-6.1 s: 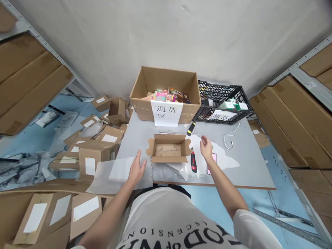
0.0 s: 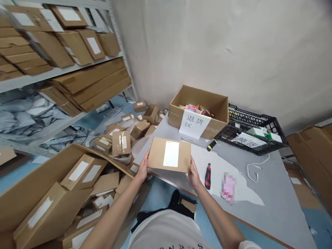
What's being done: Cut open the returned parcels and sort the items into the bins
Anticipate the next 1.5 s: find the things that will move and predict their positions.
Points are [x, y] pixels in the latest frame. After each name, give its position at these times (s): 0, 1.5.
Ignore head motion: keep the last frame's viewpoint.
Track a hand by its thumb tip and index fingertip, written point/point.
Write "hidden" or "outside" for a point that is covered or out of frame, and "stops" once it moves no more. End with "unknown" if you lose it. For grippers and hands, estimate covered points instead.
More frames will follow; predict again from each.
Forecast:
sealed cardboard parcel with white label: [170, 156] [188, 157]
right hand: [192, 164]/[190, 155] [195, 175]/[200, 165]

